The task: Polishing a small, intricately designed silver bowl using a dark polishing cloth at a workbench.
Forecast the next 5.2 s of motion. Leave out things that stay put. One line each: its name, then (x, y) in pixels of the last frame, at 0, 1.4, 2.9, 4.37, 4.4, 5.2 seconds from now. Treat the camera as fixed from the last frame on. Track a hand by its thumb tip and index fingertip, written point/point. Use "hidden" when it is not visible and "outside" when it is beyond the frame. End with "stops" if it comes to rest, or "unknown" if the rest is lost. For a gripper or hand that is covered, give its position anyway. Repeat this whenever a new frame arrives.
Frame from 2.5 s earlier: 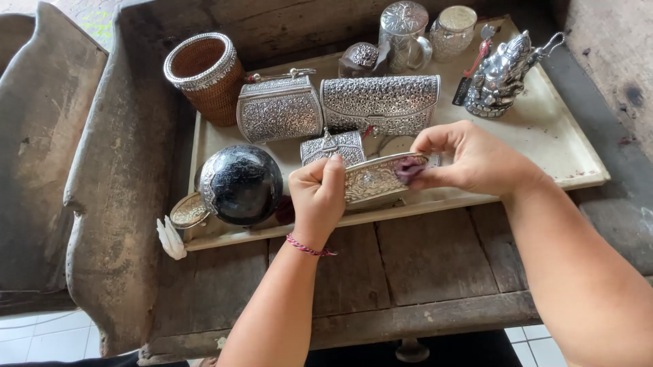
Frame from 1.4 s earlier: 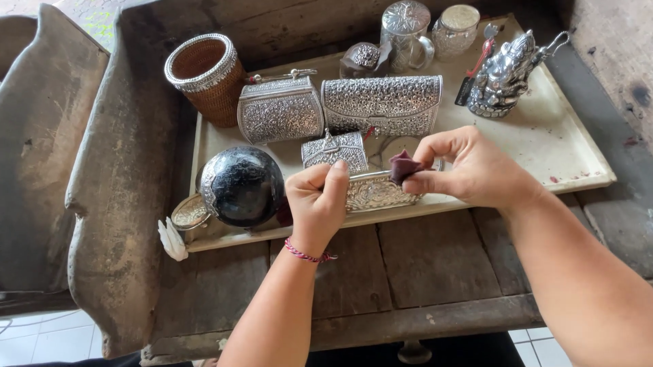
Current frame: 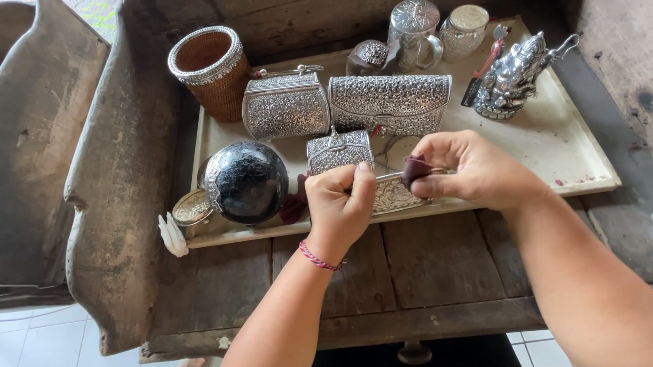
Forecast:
small embossed silver bowl: (394, 194) (385, 195) (417, 188) (391, 179) (391, 179) (393, 201)
dark maroon polishing cloth: (415, 171) (403, 184) (398, 189) (445, 151) (445, 151) (413, 184)
left hand: (360, 164)/(353, 205) (360, 165)/(342, 201) (370, 171)/(352, 206) (343, 154)/(330, 193) (343, 153)/(331, 193) (383, 171)/(357, 209)
right hand: (404, 195)/(405, 175) (403, 202)/(417, 193) (387, 211)/(386, 172) (440, 166)/(438, 162) (440, 165)/(439, 161) (397, 205)/(410, 195)

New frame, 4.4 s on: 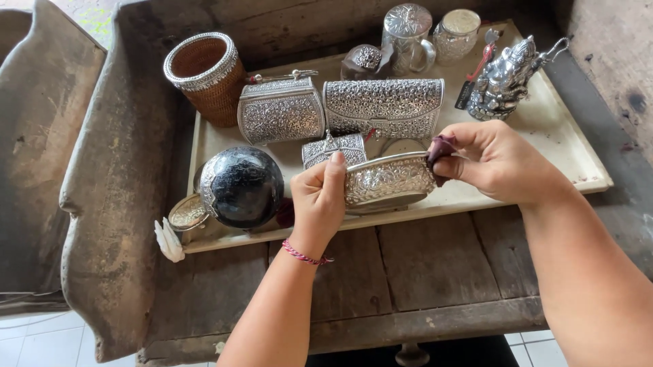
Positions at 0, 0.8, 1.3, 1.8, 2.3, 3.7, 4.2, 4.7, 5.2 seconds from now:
small embossed silver bowl: (386, 181) (388, 203) (385, 201) (390, 194) (404, 193) (376, 185) (393, 200) stops
dark maroon polishing cloth: (440, 153) (408, 187) (406, 186) (387, 185) (390, 191) (425, 157) (421, 169) (424, 165) (417, 187)
left hand: (338, 157)/(327, 196) (377, 174)/(353, 212) (369, 169)/(343, 213) (362, 165)/(339, 211) (372, 168)/(353, 212) (328, 159)/(331, 198) (369, 179)/(353, 210) (358, 177)/(340, 212) (354, 171)/(347, 215)
right hand: (435, 167)/(434, 164) (392, 208)/(404, 198) (389, 205)/(399, 196) (375, 213)/(371, 160) (374, 215)/(370, 161) (417, 177)/(410, 168) (417, 194)/(413, 182) (421, 185)/(414, 169) (417, 203)/(403, 161)

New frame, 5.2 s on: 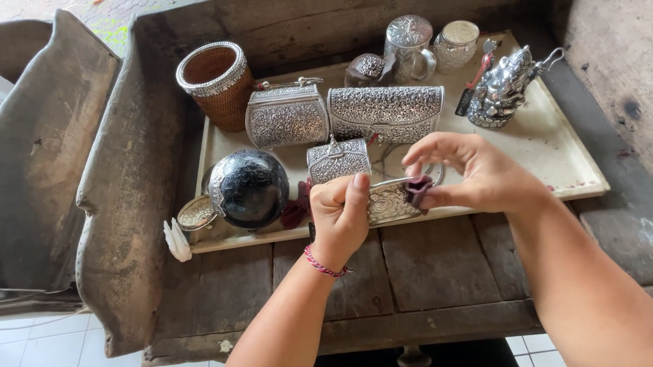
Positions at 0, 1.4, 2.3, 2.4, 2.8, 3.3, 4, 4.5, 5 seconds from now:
small embossed silver bowl: (391, 201) (392, 202) (387, 195) (388, 192) (384, 186) (387, 193) (387, 188) (369, 182) (370, 178)
dark maroon polishing cloth: (418, 190) (404, 178) (415, 178) (421, 175) (415, 176) (391, 180) (423, 164) (404, 159) (405, 161)
left hand: (358, 173)/(351, 216) (372, 174)/(367, 210) (354, 166)/(346, 208) (354, 167)/(340, 206) (346, 162)/(341, 204) (353, 164)/(350, 210) (342, 165)/(339, 205) (323, 160)/(324, 197) (322, 157)/(328, 194)
right hand: (418, 205)/(404, 165) (404, 194)/(414, 194) (418, 197)/(417, 171) (421, 193)/(420, 169) (418, 191)/(418, 166) (382, 198)/(389, 175) (425, 178)/(422, 170) (401, 177)/(402, 161) (403, 182)/(399, 147)

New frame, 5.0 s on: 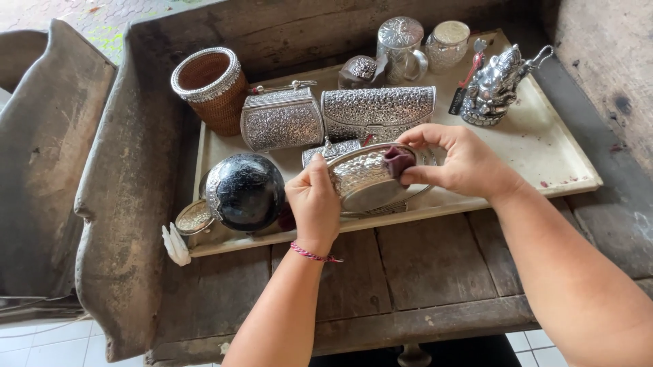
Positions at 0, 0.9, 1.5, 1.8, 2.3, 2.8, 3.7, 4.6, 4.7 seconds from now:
small embossed silver bowl: (365, 178) (365, 172) (365, 171) (366, 174) (382, 184) (383, 197) (385, 197) (376, 189) (375, 188)
dark maroon polishing cloth: (399, 161) (391, 162) (391, 174) (381, 176) (382, 176) (395, 175) (385, 166) (411, 161) (412, 159)
left hand: (317, 158)/(324, 195) (316, 151)/(318, 193) (315, 151)/(317, 192) (321, 154)/(321, 197) (346, 166)/(339, 207) (352, 175)/(339, 214) (348, 173)/(336, 210) (328, 166)/(316, 202) (325, 162)/(316, 198)
right hand: (397, 181)/(393, 147) (394, 172)/(414, 97) (387, 188)/(406, 94) (381, 184)/(398, 101) (389, 190)/(389, 110) (400, 193)/(394, 114) (395, 172)/(386, 168) (416, 175)/(406, 171) (418, 170)/(405, 168)

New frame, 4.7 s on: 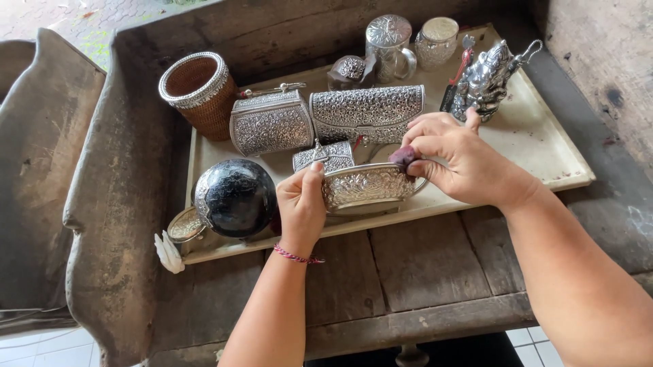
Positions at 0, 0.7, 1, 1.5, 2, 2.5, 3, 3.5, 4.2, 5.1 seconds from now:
small embossed silver bowl: (367, 189) (371, 198) (375, 209) (376, 205) (383, 209) (376, 207) (365, 198) (391, 194) (374, 203) (370, 209)
dark maroon polishing cloth: (404, 159) (400, 164) (393, 183) (411, 181) (412, 193) (409, 187) (397, 183) (424, 168) (411, 183) (406, 201)
left hand: (316, 165)/(308, 201) (341, 174)/(327, 216) (355, 182)/(335, 219) (344, 181)/(328, 220) (362, 186)/(339, 221) (353, 180)/(333, 219) (337, 171)/(329, 215) (352, 184)/(369, 191) (345, 182)/(330, 218) (353, 182)/(338, 209)
right hand: (410, 170)/(397, 168) (406, 177)/(403, 171) (385, 210)/(396, 197) (405, 200)/(403, 187) (410, 211)/(410, 202) (405, 205)/(399, 191) (383, 205)/(393, 189) (417, 185)/(413, 185) (403, 208)/(396, 192) (395, 222)/(395, 216)

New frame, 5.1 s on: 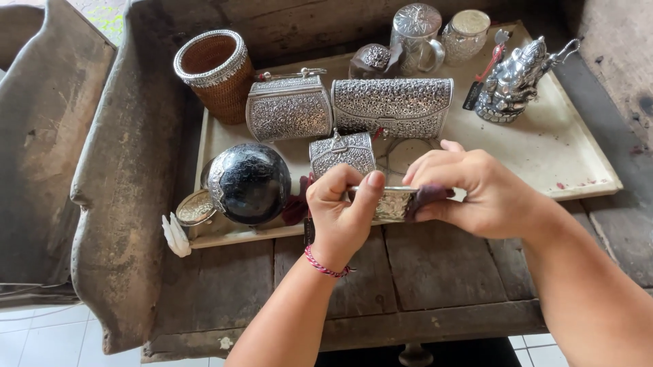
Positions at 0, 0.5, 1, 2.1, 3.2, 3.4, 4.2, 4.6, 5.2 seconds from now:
small embossed silver bowl: (392, 204) (380, 174) (411, 204) (392, 176) (400, 172) (393, 174) (398, 188) (403, 204) (407, 203)
dark maroon polishing cloth: (430, 198) (447, 178) (426, 161) (402, 182) (383, 203) (404, 180) (426, 165) (421, 181) (422, 179)
left hand: (376, 175)/(357, 203) (347, 184)/(358, 137) (368, 203)/(403, 162) (357, 192)/(376, 144) (356, 195)/(380, 144) (356, 187)/(375, 143) (378, 184)/(363, 205) (387, 182)/(365, 207) (393, 181)/(363, 212)
right hand: (415, 219)/(417, 213) (428, 176)/(411, 176) (413, 162)/(413, 153) (405, 216)/(401, 182) (388, 267)/(379, 222) (399, 221)/(408, 185) (426, 169)/(437, 156) (400, 199)/(421, 176) (407, 191)/(411, 177)

